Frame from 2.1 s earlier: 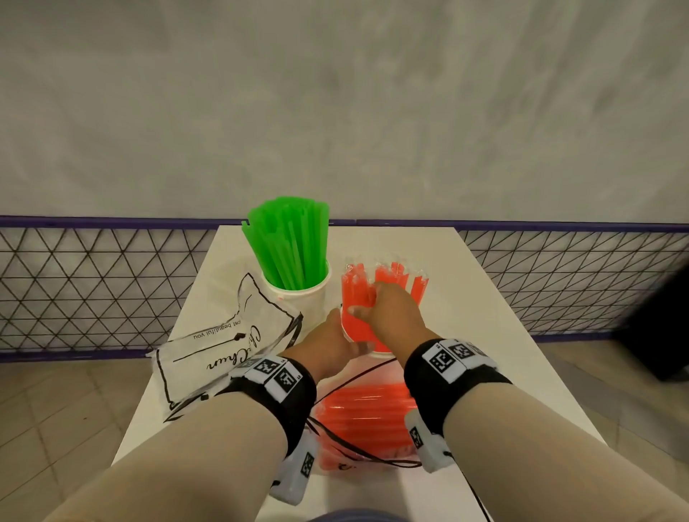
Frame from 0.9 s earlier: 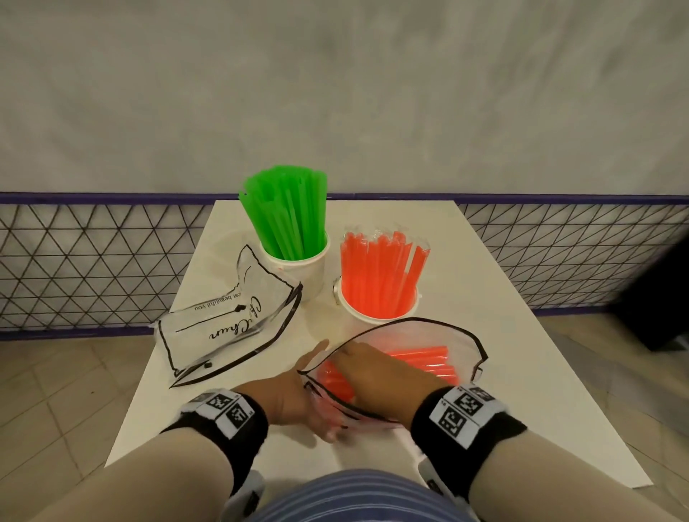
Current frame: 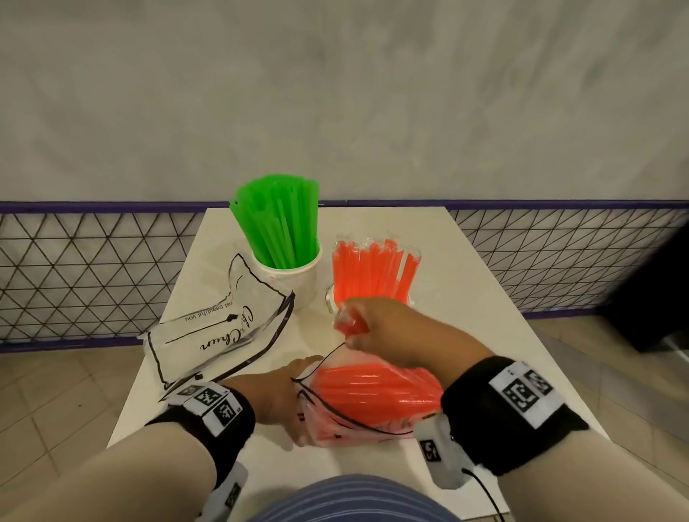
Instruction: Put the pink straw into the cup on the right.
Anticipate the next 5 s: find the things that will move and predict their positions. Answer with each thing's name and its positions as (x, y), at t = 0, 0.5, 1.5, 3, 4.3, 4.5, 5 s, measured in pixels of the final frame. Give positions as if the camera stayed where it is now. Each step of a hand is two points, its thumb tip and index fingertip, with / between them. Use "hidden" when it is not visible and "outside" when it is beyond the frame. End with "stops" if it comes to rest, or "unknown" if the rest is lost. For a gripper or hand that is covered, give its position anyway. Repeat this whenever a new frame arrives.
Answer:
clear zip bag of pink straws: (369, 398) (372, 384) (372, 384) (372, 384) (391, 389) (378, 401) (381, 396)
bunch of wrapped pink straws: (364, 332) (416, 247) (349, 265) hidden hidden hidden hidden
bunch of wrapped pink straws: hidden hidden hidden hidden (382, 380) (369, 364) (405, 254)
left hand: (303, 442)/(327, 366) (356, 314)/(340, 296) (370, 330)/(351, 289) (372, 329)/(356, 309) (328, 442)/(340, 380) (308, 448)/(329, 369) (375, 319)/(332, 259)
right hand: (345, 338)/(336, 324) (412, 206)/(425, 200) (317, 277)/(364, 210) (359, 274)/(347, 243) (360, 379)/(349, 379) (357, 369)/(347, 362) (403, 219)/(407, 200)

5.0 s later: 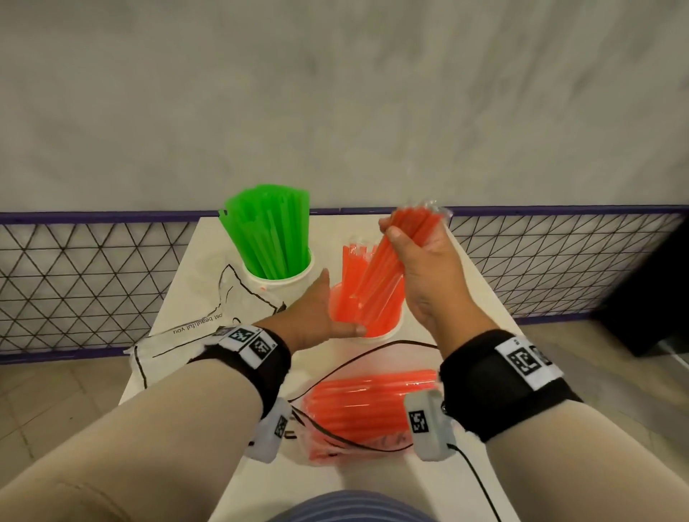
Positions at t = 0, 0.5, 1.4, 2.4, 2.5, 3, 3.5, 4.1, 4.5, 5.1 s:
clear zip bag of pink straws: (371, 409) (371, 409) (371, 409) (391, 408) (392, 406) (391, 403) (371, 409) stops
bunch of wrapped pink straws: (393, 266) (372, 291) hidden hidden hidden hidden hidden hidden hidden hidden
bunch of wrapped pink straws: hidden hidden hidden hidden hidden (389, 397) (393, 345) (374, 293) hidden hidden
left hand: (366, 330)/(322, 269) (373, 341)/(362, 290) (332, 357)/(310, 311) (324, 454)/(334, 399) (329, 449)/(335, 402) (330, 442)/(331, 418) (304, 382)/(304, 328) (372, 331)/(348, 296) (376, 331)/(348, 292) (374, 329)/(343, 290)
right hand: (391, 231)/(394, 212) (354, 299)/(366, 300) (366, 376)/(359, 370) (355, 405)/(331, 385) (355, 409)/(333, 395) (332, 417)/(327, 411) (357, 341)/(344, 329) (374, 285)/(385, 273) (368, 285)/(427, 256) (372, 283)/(416, 268)

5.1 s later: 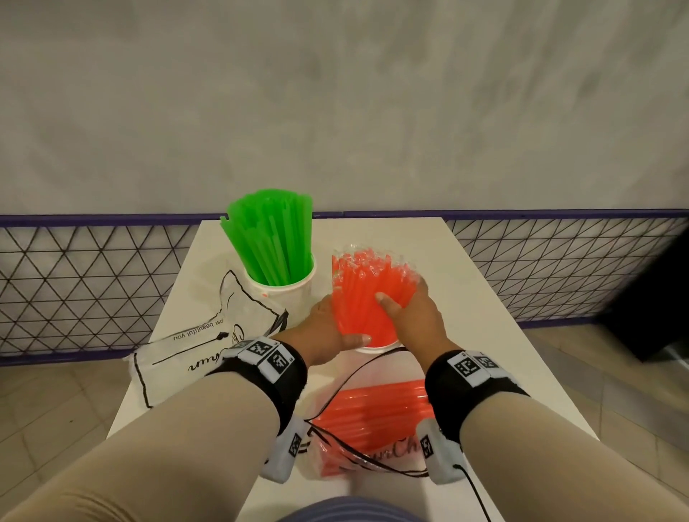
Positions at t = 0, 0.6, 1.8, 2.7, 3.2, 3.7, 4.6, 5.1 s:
clear zip bag of pink straws: (371, 422) (391, 414) (378, 430) (374, 433) (374, 433) (374, 433) (395, 431) (376, 438)
bunch of wrapped pink straws: hidden hidden (385, 372) (358, 300) hidden hidden hidden hidden
bunch of wrapped pink straws: hidden hidden hidden hidden hidden hidden (389, 415) (402, 371)
left hand: (378, 340)/(346, 297) (291, 462)/(310, 382) (297, 461)/(314, 386) (368, 353)/(356, 309) (373, 353)/(349, 311) (282, 445)/(303, 398) (348, 474)/(333, 439) (298, 429)/(299, 361)
right hand: (376, 292)/(420, 276) (350, 438)/(335, 398) (362, 374)/(348, 367) (344, 306)/(356, 301) (371, 323)/(369, 304) (373, 422)/(351, 411) (350, 427)/(332, 419) (371, 352)/(362, 334)

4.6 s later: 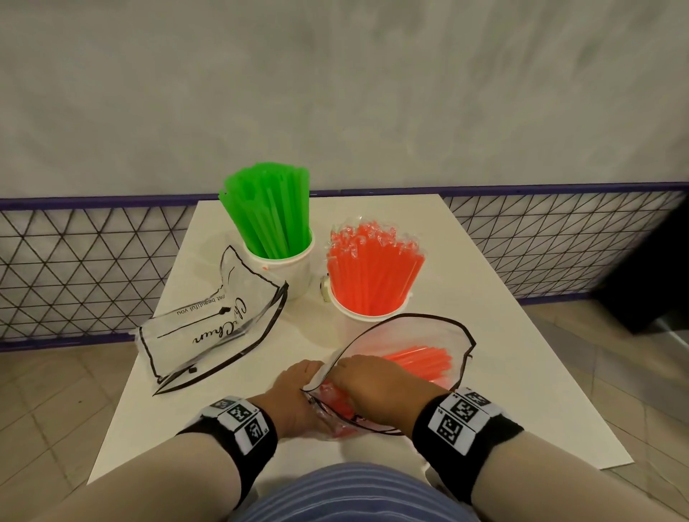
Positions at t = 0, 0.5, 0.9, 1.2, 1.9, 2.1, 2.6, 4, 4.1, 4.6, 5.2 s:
clear zip bag of pink straws: (393, 375) (374, 375) stops
bunch of wrapped pink straws: (388, 377) (399, 327) (397, 228) (370, 275) hidden hidden hidden hidden hidden hidden hidden
bunch of wrapped pink straws: hidden hidden hidden hidden hidden hidden hidden (404, 302) (406, 260) (368, 263) hidden
left hand: (350, 430)/(335, 401) (302, 391)/(301, 330) (370, 308)/(339, 270) (371, 314)/(345, 277) (340, 311)/(330, 289) (367, 312)/(340, 281) (322, 336)/(319, 314) (305, 380)/(314, 327) (332, 336)/(314, 292) (366, 316)/(359, 276) (374, 314)/(342, 282)
right hand: (351, 388)/(334, 382) (369, 312)/(361, 294) (395, 197)/(404, 172) (360, 272)/(359, 257) (329, 294)/(320, 265) (364, 277)/(360, 250) (366, 368)/(352, 373) (380, 298)/(368, 286) (385, 246)/(377, 233) (351, 257)/(357, 238) (354, 285)/(366, 292)

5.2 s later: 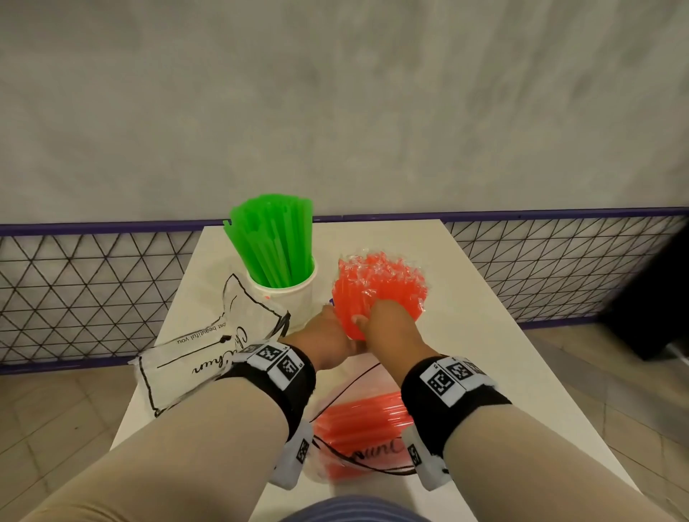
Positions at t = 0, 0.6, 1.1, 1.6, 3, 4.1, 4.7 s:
clear zip bag of pink straws: (362, 428) (362, 428) (394, 421) (396, 420) (366, 433) (366, 433) (399, 417)
bunch of wrapped pink straws: hidden hidden hidden (392, 418) (378, 293) hidden hidden
left hand: (376, 347)/(344, 312) (301, 389)/(314, 365) (343, 490)/(332, 416) (337, 467)/(321, 388) (376, 343)/(334, 310) (339, 354)/(324, 339) (339, 485)/(325, 396)
right hand: (356, 316)/(368, 323) (361, 371)/(364, 373) (348, 449)/(339, 424) (365, 422)/(349, 420) (364, 284)/(375, 269) (376, 364)/(359, 338) (356, 463)/(342, 424)

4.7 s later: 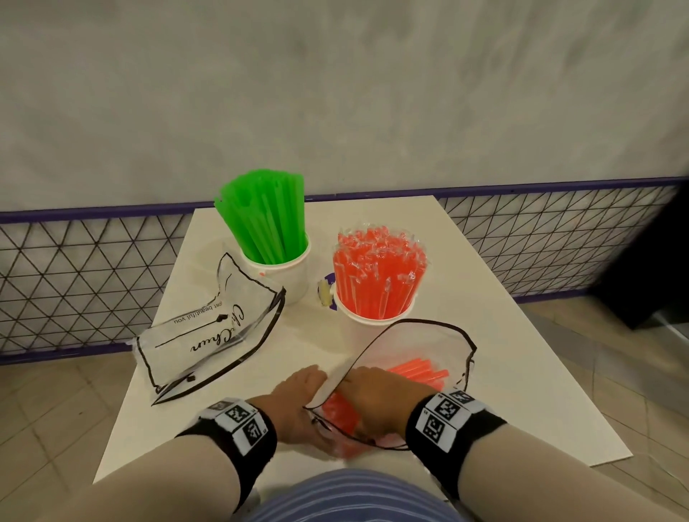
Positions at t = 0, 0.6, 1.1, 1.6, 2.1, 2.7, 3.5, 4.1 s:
clear zip bag of pink straws: (395, 382) (394, 383) (371, 408) (372, 401) (372, 401) (372, 401) (372, 401) (388, 386)
bunch of wrapped pink straws: hidden (387, 390) (361, 371) (390, 265) (376, 263) hidden hidden hidden
left hand: (339, 448)/(323, 367) (327, 424)/(321, 366) (307, 432)/(310, 364) (355, 292)/(347, 290) (361, 297)/(344, 284) (355, 303)/(333, 286) (304, 368)/(313, 349) (318, 432)/(320, 380)
right hand: (355, 427)/(341, 392) (354, 397)/(335, 389) (354, 381)/(342, 371) (373, 246)/(371, 223) (353, 251)/(360, 220) (356, 251)/(350, 227) (347, 397)/(353, 402) (349, 425)/(338, 394)

